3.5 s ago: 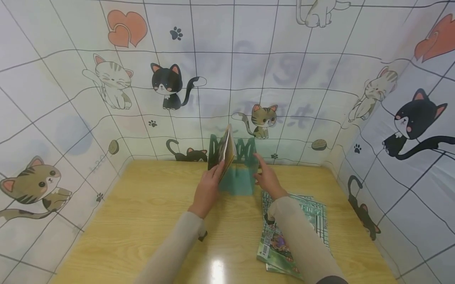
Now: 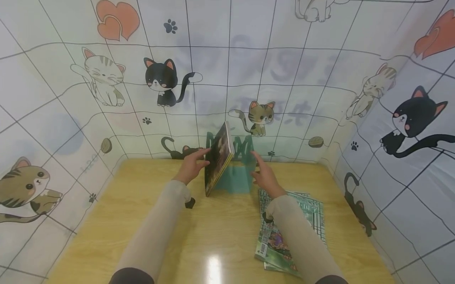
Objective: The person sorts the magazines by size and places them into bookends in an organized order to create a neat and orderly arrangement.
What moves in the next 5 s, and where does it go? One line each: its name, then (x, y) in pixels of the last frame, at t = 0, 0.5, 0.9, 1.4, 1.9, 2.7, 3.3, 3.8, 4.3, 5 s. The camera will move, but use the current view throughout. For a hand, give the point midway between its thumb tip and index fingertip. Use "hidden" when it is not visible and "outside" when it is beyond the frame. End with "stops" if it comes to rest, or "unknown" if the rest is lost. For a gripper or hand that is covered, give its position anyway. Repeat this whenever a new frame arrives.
green magazine with light blue back: (287, 232) (287, 232) (287, 232) (287, 232) (289, 230) (298, 226) (304, 225) (306, 224) (299, 225) (281, 226)
right hand: (254, 163) (254, 162) (260, 171) (268, 195) (271, 203) (270, 211) (276, 205) (279, 201) (280, 200) (274, 201)

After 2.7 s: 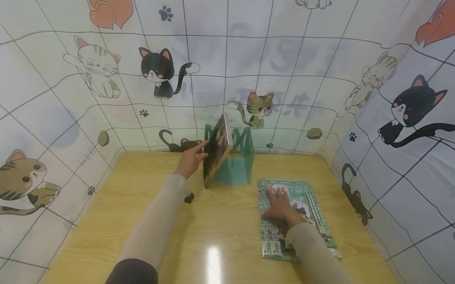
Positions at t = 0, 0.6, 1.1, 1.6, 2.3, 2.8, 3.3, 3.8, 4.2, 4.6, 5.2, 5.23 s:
green magazine with light blue back: (296, 217) (302, 216) (303, 215) (296, 216) (279, 217) (264, 214) (257, 209) (254, 197) (251, 184) (256, 176) (257, 168) (257, 168)
right hand: (268, 203) (274, 197) (277, 193) (278, 192) (273, 193) (265, 198) (263, 201) (263, 191) (262, 179) (267, 175) (272, 171) (273, 171)

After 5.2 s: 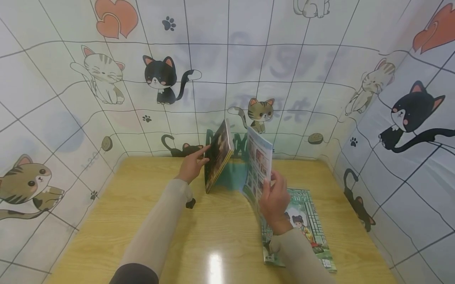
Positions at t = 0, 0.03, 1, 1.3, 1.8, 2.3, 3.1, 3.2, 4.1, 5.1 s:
green magazine with light blue back: (258, 172) (258, 172) (258, 165) (256, 162) (252, 161) stops
green magazine with light blue back: (296, 226) (296, 226) (296, 226) (296, 226) (296, 226) (296, 226) (296, 226) (296, 226) (295, 224) (301, 217)
right hand: (273, 175) (273, 175) (271, 170) (268, 174) (264, 172) (263, 172) (263, 187) (265, 191) (266, 205) (272, 203)

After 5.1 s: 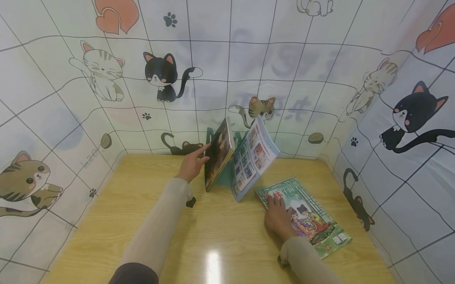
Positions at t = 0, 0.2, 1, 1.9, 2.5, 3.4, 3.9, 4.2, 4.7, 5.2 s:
green magazine with light blue back: (302, 216) (303, 216) (304, 216) (298, 222) (290, 224) (274, 224) (274, 225) (271, 221) (268, 206) (261, 192)
right hand: (273, 202) (271, 201) (273, 200) (268, 210) (267, 217) (264, 213) (269, 212) (271, 208) (282, 189) (288, 178)

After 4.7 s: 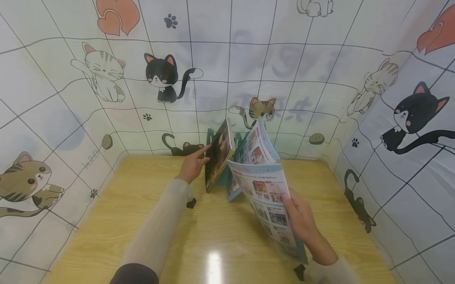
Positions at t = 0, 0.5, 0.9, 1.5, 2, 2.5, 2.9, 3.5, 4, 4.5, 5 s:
green magazine with light blue back: (267, 207) (261, 193) (263, 188) (274, 179) (267, 172) (256, 176) (256, 172) (262, 157) (254, 159) (250, 162) (252, 163)
right hand: (282, 190) (288, 179) (288, 179) (301, 175) (290, 173) (278, 174) (274, 177) (276, 170) (263, 166) (259, 173) (266, 173)

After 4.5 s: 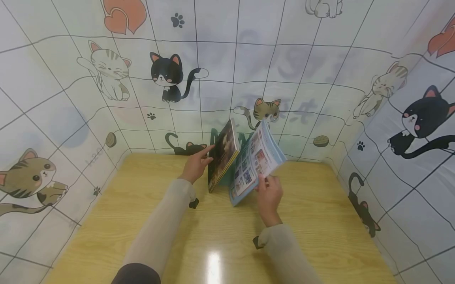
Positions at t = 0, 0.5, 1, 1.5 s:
green magazine with light blue back: (262, 145) (262, 153) (262, 159) (263, 156)
right hand: (263, 175) (270, 174) (267, 170) (266, 166)

